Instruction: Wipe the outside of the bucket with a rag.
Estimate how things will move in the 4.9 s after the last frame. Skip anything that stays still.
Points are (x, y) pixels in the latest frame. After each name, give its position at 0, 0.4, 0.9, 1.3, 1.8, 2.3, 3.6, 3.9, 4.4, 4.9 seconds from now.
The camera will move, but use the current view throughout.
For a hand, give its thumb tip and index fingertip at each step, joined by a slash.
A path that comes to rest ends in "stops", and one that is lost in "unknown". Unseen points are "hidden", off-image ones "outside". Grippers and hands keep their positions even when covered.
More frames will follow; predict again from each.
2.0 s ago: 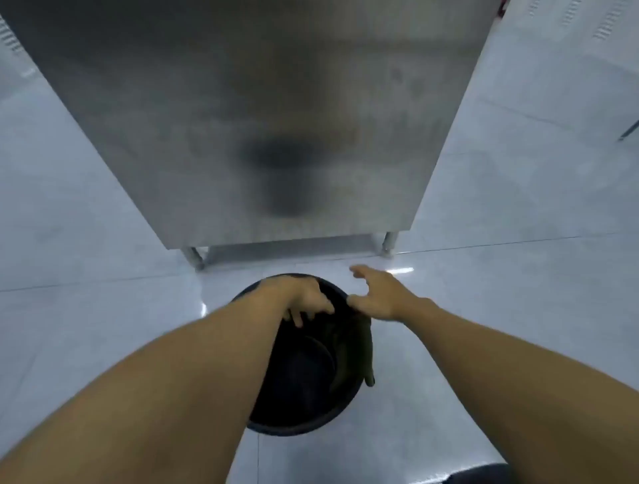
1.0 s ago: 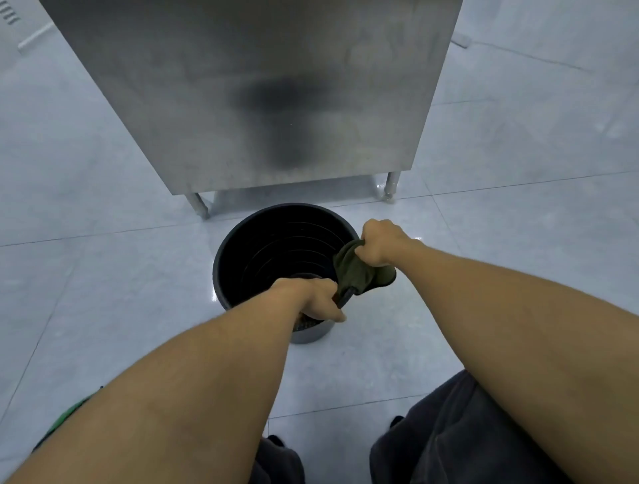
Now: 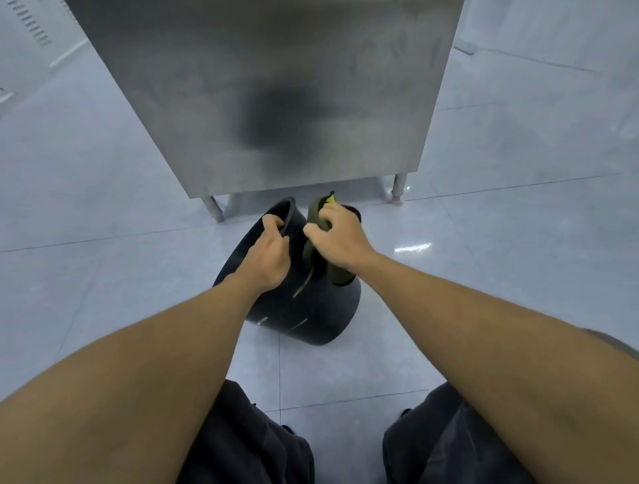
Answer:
black plastic bucket: (305, 289) (289, 291) (282, 285) (278, 296) (277, 277) (265, 277) (271, 278) (286, 265) (273, 283) (265, 282)
green and yellow rag: (324, 234) (325, 238) (299, 232) (274, 221) (321, 254) (280, 235) (311, 246) (331, 259) (305, 239) (301, 249)
left hand: (288, 236)/(284, 230) (287, 237)/(292, 225) (265, 233)/(265, 220) (253, 233)/(254, 219) (238, 241)/(238, 222) (243, 237)/(236, 209) (264, 233)/(254, 202) (262, 233)/(249, 204) (263, 233)/(256, 220) (248, 234)/(238, 208)
right hand: (307, 226)/(328, 235) (311, 259)/(316, 242) (294, 244)/(287, 239) (265, 243)/(262, 229) (324, 256)/(322, 254) (278, 258)/(276, 237) (276, 255)/(274, 242) (316, 263)/(319, 249) (283, 246)/(278, 233) (272, 271)/(270, 255)

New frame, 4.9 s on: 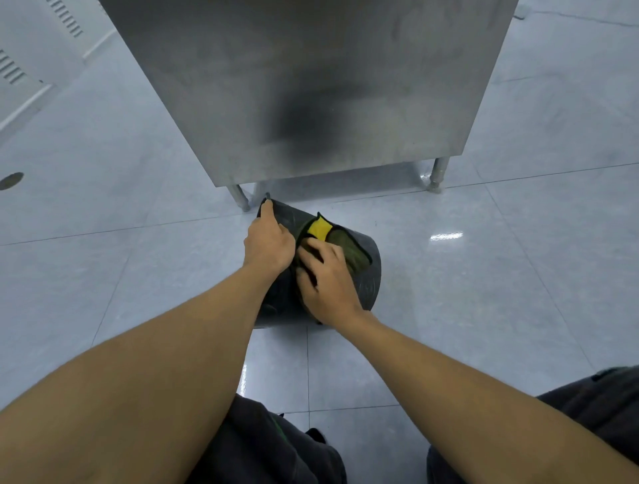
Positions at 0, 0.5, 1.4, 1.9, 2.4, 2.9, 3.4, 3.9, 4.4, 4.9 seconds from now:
black plastic bucket: (295, 279) (299, 276) (308, 268) (305, 266) (309, 266) (310, 275) (300, 286) (323, 262) (313, 271) (302, 281)
green and yellow rag: (334, 245) (340, 249) (346, 244) (338, 263) (356, 248) (356, 255) (332, 224) (376, 259) (347, 240) (347, 234)
left hand: (276, 227)/(266, 199) (289, 224)/(282, 192) (279, 234)/(273, 205) (282, 229)/(278, 211) (287, 231)/(275, 195) (277, 232)/(274, 223) (290, 224)/(286, 195) (295, 228)/(283, 197) (294, 231)/(281, 215) (293, 230)/(277, 197)
right hand: (302, 268)/(300, 250) (311, 258)/(310, 245) (330, 266)/(327, 254) (322, 257)/(323, 243) (327, 261)/(326, 248) (336, 249)/(337, 238) (303, 249)/(297, 229) (365, 251)/(370, 240) (336, 247)/(336, 230) (312, 254)/(311, 238)

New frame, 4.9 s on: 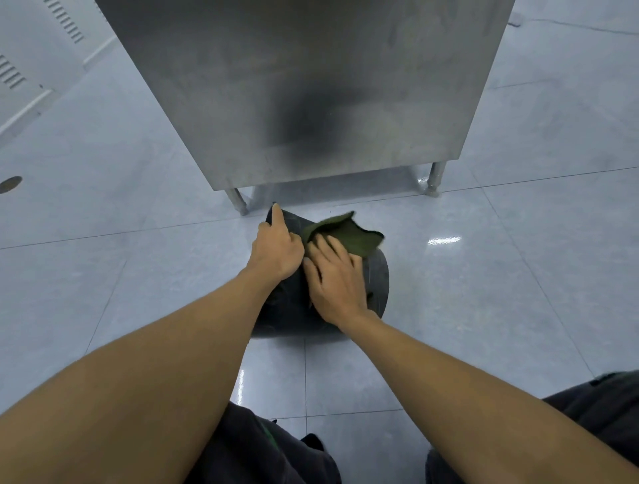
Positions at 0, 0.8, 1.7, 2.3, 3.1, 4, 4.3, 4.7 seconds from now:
black plastic bucket: (300, 284) (298, 281) (304, 278) (317, 272) (311, 276) (306, 286) (317, 280) (318, 277)
green and yellow rag: (344, 237) (331, 254) (334, 266) (354, 279) (345, 274) (330, 269) (349, 272) (350, 272)
left hand: (291, 233)/(274, 200) (289, 240)/(273, 211) (287, 239)/(272, 218) (303, 238)/(281, 200) (291, 235)/(275, 204) (286, 233)/(269, 205) (294, 231)/(272, 202) (292, 236)/(274, 218)
right hand: (310, 257)/(308, 241) (306, 259)/(308, 244) (321, 267)/(329, 255) (364, 260)/(367, 241) (335, 245)/(334, 232) (326, 278)/(316, 247) (343, 250)/(341, 230) (346, 261)/(349, 238)

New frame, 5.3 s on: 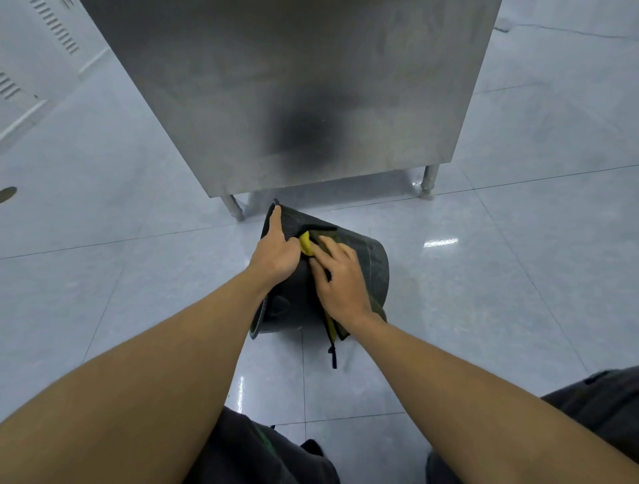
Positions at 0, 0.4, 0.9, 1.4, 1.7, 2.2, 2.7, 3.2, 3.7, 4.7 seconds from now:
black plastic bucket: (305, 279) (311, 275) (316, 269) (304, 284) (312, 284) (315, 275) (314, 276) (309, 279) (320, 284) (314, 287)
green and yellow rag: (334, 274) (350, 285) (354, 294) (337, 284) (350, 289) (351, 299) (346, 283) (352, 282) (370, 309) (336, 298)
left hand: (290, 238)/(276, 205) (292, 235)/(275, 204) (287, 238)/(276, 210) (274, 234)/(264, 221) (279, 234)/(268, 222) (282, 238)/(273, 207) (293, 238)/(282, 205) (293, 235)/(282, 219) (297, 244)/(281, 214) (292, 239)/(273, 215)
right hand: (315, 259)/(311, 239) (322, 256)/(322, 240) (356, 261)/(359, 248) (325, 275)/(318, 263) (343, 261)/(340, 253) (361, 264)/(362, 248) (341, 240)/(334, 227) (322, 265)/(318, 243) (383, 264)/(378, 255) (328, 284)/(324, 258)

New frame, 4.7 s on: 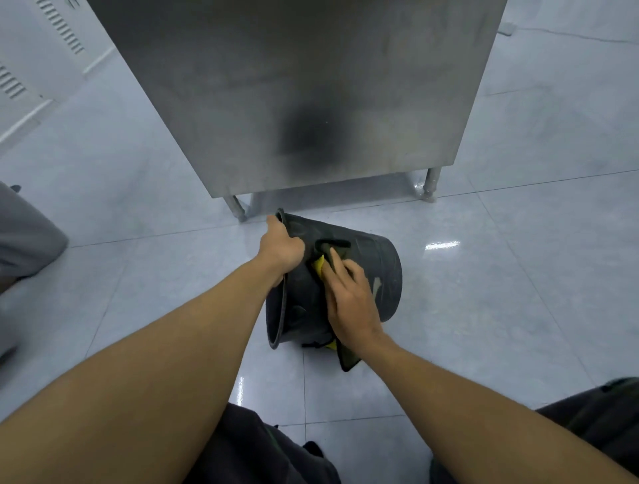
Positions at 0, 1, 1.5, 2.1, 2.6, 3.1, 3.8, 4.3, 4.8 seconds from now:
black plastic bucket: (316, 287) (312, 291) (310, 283) (307, 279) (311, 273) (307, 272) (308, 289) (291, 298) (305, 287)
green and yellow rag: (337, 299) (368, 286) (350, 288) (348, 294) (344, 308) (343, 295) (353, 285) (347, 288) (354, 304)
left hand: (295, 240)/(276, 215) (311, 253)/(272, 229) (282, 227)/(259, 220) (279, 233)/(259, 218) (302, 229)/(292, 212) (298, 231)/(291, 212) (266, 226)/(245, 234) (271, 237)/(247, 233) (277, 237)/(250, 225)
right hand: (330, 285)/(326, 259) (333, 259)/(322, 235) (342, 272)/(339, 251) (340, 270)/(343, 251) (360, 262)/(363, 248) (330, 238)/(327, 223) (345, 274)/(350, 251) (292, 269)/(286, 248) (358, 285)/(372, 258)

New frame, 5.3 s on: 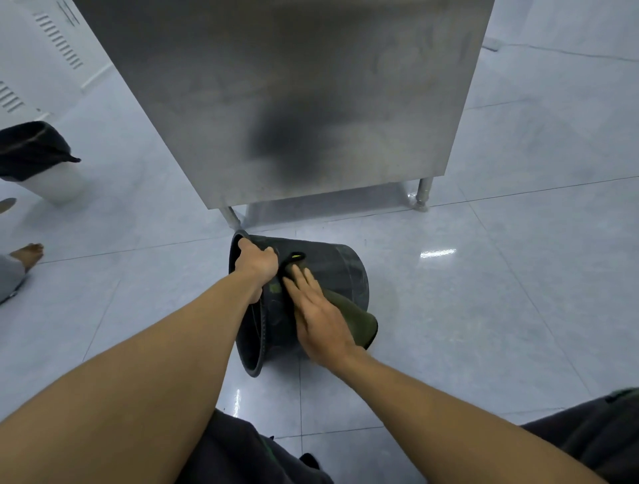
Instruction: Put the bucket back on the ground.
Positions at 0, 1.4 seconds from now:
black plastic bucket: (288, 302) (302, 268)
green and yellow rag: (344, 311) (367, 264)
left hand: (266, 248)/(244, 241) (367, 308)/(359, 284)
right hand: (301, 304)/(290, 273) (344, 217)/(354, 196)

